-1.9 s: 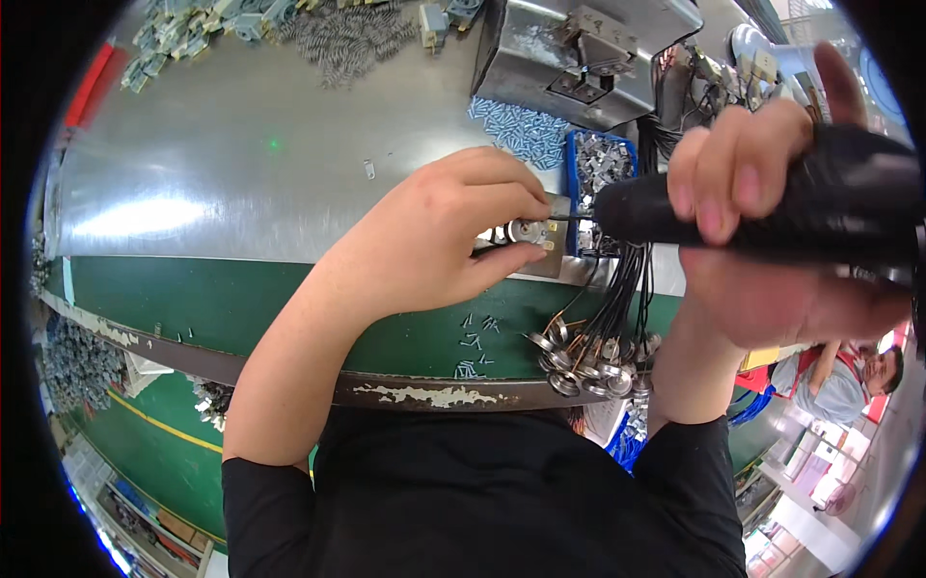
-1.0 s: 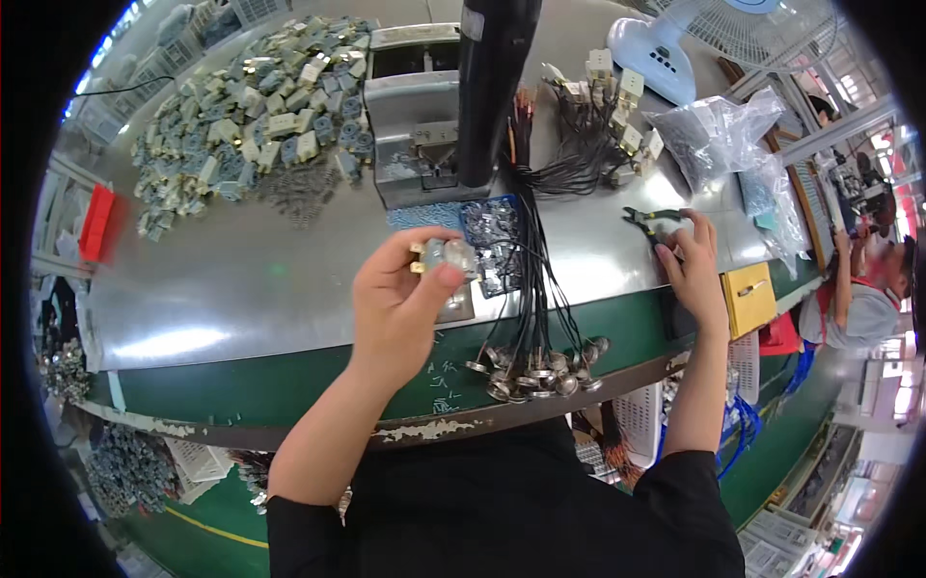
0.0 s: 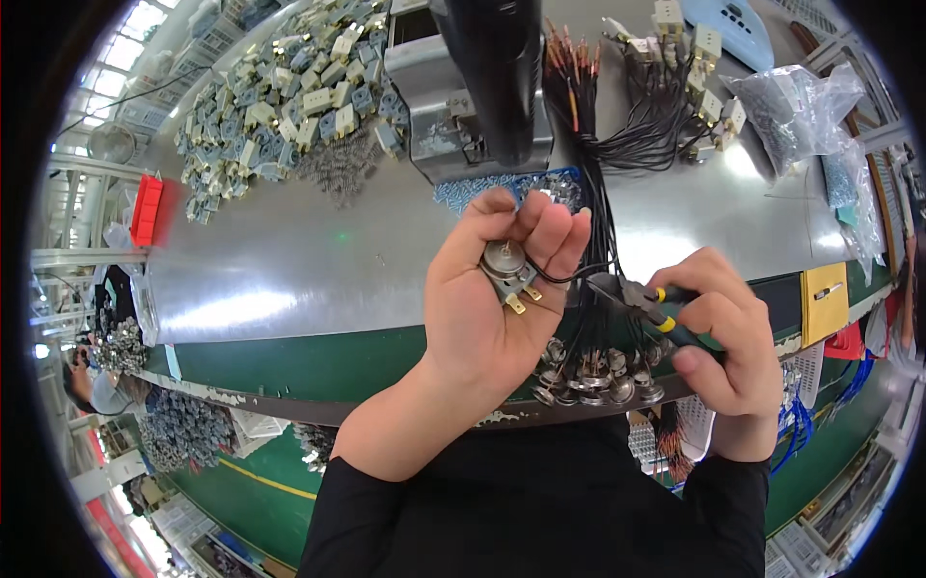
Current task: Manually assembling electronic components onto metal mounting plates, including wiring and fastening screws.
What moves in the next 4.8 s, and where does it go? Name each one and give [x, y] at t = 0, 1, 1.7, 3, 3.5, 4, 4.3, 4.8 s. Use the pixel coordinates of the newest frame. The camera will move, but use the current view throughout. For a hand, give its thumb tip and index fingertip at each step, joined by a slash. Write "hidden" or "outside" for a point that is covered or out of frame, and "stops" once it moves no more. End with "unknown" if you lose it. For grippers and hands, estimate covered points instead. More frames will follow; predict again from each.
thermostat assembly with round metal cap and black lead: [508, 269] [513, 262] [489, 239] [509, 230] [501, 222] [506, 216] [514, 218] [514, 221]
black and yellow pliers: [648, 303] [618, 295] [623, 305] [620, 292] [619, 289] [623, 283] [631, 283] [628, 289]
left hand: [494, 212]/[490, 201] [495, 193]/[501, 177] [520, 203]/[536, 179] [555, 195]/[571, 173] [550, 187]/[570, 165] [551, 184]/[573, 167] [550, 186]/[574, 169] [560, 196]/[582, 176]
right hand: [659, 366]/[686, 334] [631, 344]/[665, 315] [651, 366]/[686, 331] [649, 345]/[686, 328] [644, 338]/[680, 328] [646, 310]/[680, 299] [685, 288]/[711, 288] [664, 314]/[696, 317]

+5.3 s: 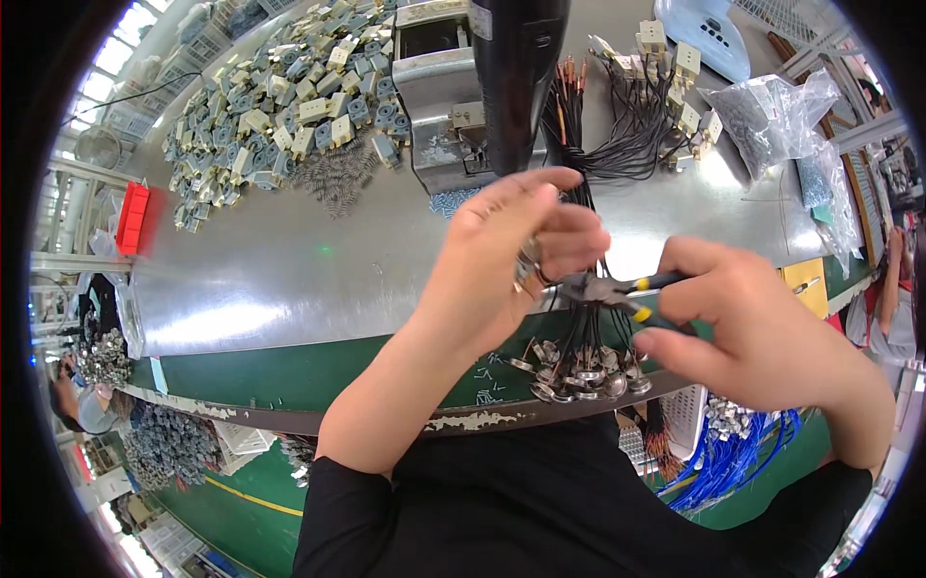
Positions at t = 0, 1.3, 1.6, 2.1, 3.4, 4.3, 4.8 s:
thermostat assembly with round metal cap and black lead: [528, 262] [507, 226] [535, 263] [541, 256] hidden [537, 252] [538, 251]
black and yellow pliers: [631, 296] [620, 284] [617, 273] [620, 270] [635, 293] [635, 291] [621, 281]
left hand: [543, 187]/[567, 178] [553, 193]/[568, 179] [537, 200]/[564, 194] [536, 184]/[558, 180] [577, 194]/[596, 188] [533, 176]/[566, 186] [533, 172]/[564, 182]
right hand: [657, 358]/[698, 343] [642, 318]/[679, 310] [655, 260]/[681, 272] [657, 271]/[687, 277] [639, 324]/[672, 320] [633, 333]/[672, 334] [631, 322]/[674, 322]

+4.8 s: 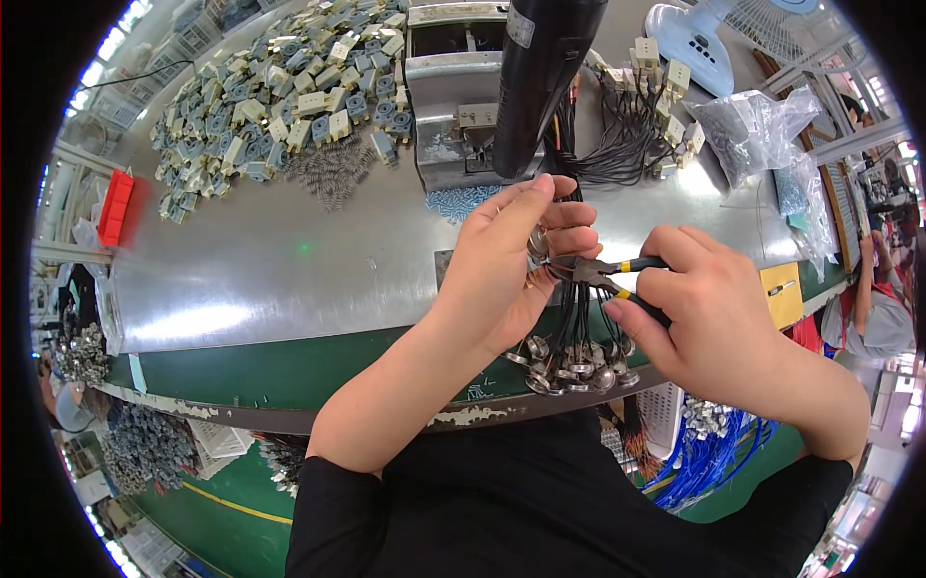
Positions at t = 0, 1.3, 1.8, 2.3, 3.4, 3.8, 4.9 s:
thermostat assembly with round metal cap and black lead: [537, 247] [559, 259] [561, 256] [558, 254] [553, 258] [553, 258] [552, 234]
black and yellow pliers: [615, 276] [628, 283] [627, 275] [628, 276] [625, 276] [626, 271] [628, 237]
left hand: [536, 173]/[563, 184] [568, 194]/[591, 197] [568, 190]/[590, 193] [571, 194]/[591, 197] [567, 191]/[589, 193] [566, 195]/[588, 198] [608, 210]/[628, 202]
right hand: [625, 314]/[664, 314] [640, 303]/[674, 300] [653, 292]/[681, 296] [641, 300]/[670, 293] [652, 291]/[680, 291] [643, 297]/[677, 296] [608, 301]/[700, 256]

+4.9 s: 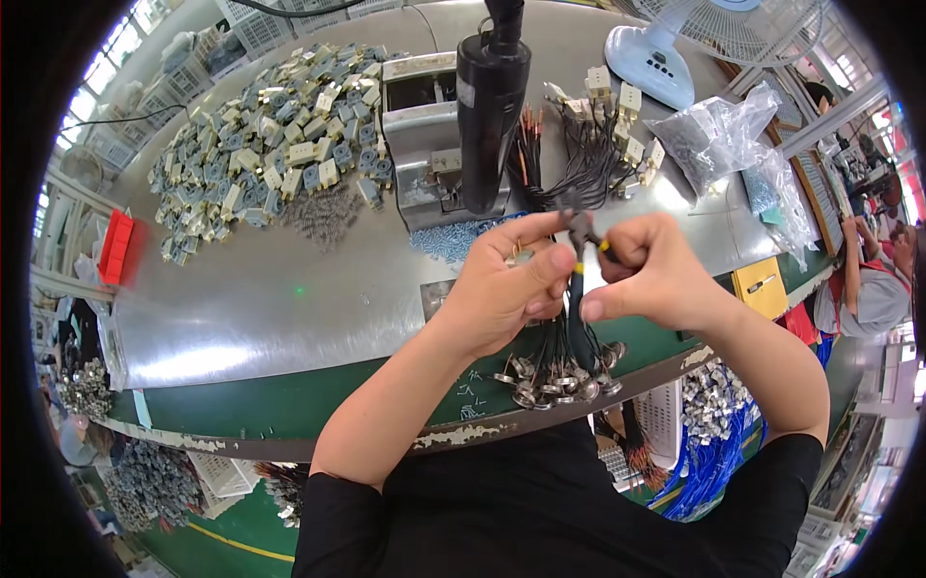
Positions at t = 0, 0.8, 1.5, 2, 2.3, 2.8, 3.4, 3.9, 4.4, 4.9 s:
thermostat assembly with round metal cap and black lead: [521, 257] [503, 264] [505, 268] [509, 266] [515, 268] [518, 268] [490, 253] [474, 255] [472, 280] [474, 284]
black and yellow pliers: [587, 253] [607, 276] [583, 287] [586, 290] [588, 291] [592, 285] [578, 340] [505, 392] [643, 269] [633, 235]
left hand: [565, 231]/[587, 223] [483, 200]/[520, 217] [480, 205]/[516, 217] [477, 197]/[523, 215] [485, 197]/[529, 215] [496, 198]/[539, 218] [469, 197]/[500, 215] [459, 208]/[486, 214] [462, 239]/[491, 227] [460, 254]/[509, 210]
right hand: [574, 310]/[659, 262] [618, 303]/[626, 297] [586, 317]/[608, 300] unknown

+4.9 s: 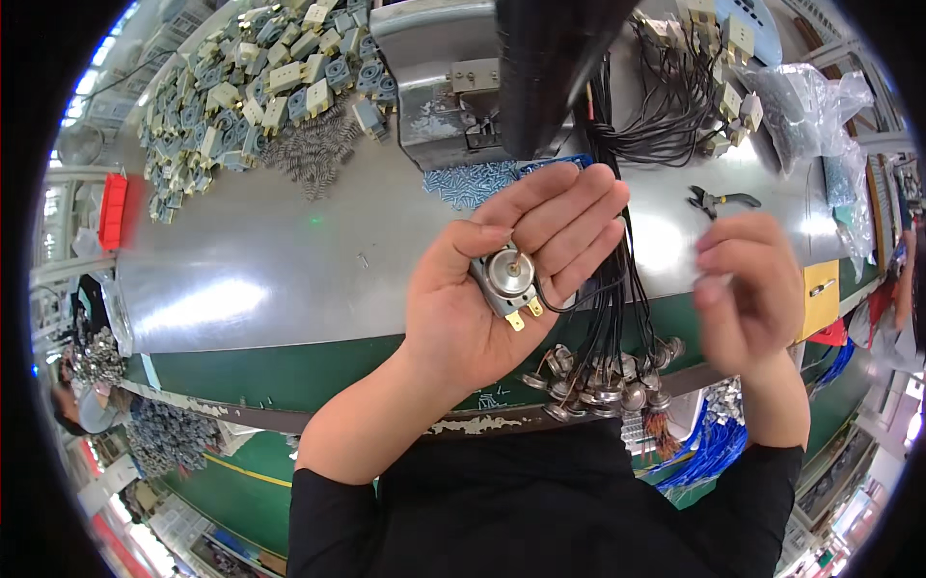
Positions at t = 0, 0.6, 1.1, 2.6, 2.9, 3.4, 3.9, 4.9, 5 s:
thermostat assembly with round metal cap and black lead: [508, 277] [502, 274] [518, 279] [521, 283] [531, 288] [504, 288] [474, 296] [453, 296] [461, 279]
small metal clip: hidden hidden hidden hidden hidden [620, 260] [636, 304] hidden hidden
left hand: [488, 227]/[572, 162] [487, 217]/[553, 153] [512, 216]/[577, 165] [523, 232]/[576, 177] [532, 241]/[580, 177] [502, 232]/[538, 213] [490, 336]/[494, 281] [456, 316]/[452, 279] [472, 307]/[464, 268]
right hand: [699, 271]/[704, 257] [556, 288]/[545, 257] [569, 293]/[561, 280] [576, 280]/[562, 290] [578, 285]/[570, 297] [616, 246]/[619, 268] [639, 292]/[646, 293] [544, 297]/[534, 292] [553, 269]/[543, 264]

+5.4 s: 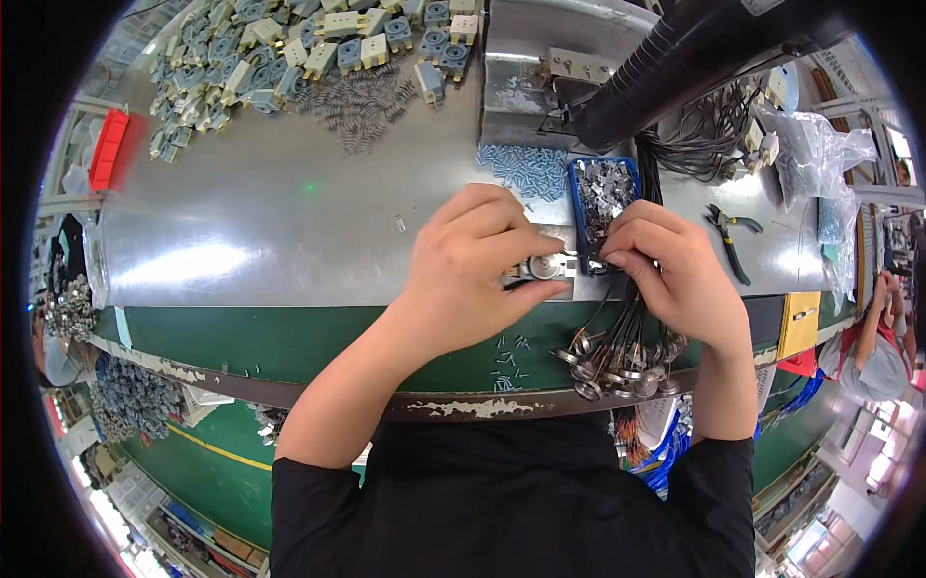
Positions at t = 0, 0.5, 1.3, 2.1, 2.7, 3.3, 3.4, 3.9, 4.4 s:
small metal clip: hidden hidden [564, 275] [575, 297] [575, 306] [573, 320] [571, 321] [570, 318] hidden
left hand: [551, 283]/[553, 245] [534, 287]/[543, 249] [535, 286]/[544, 248] [530, 288]/[544, 251] [532, 290]/[545, 249] [531, 290]/[545, 249] [529, 291]/[545, 251] [533, 290]/[546, 249] [541, 284]/[541, 251]
right hand: [618, 258]/[615, 251] [599, 267]/[603, 258] [582, 277]/[585, 266] [586, 297]/[584, 282] [581, 307]/[584, 290] [574, 325]/[580, 302] [575, 328]/[577, 306] [574, 322]/[578, 304] [579, 288]/[570, 268]

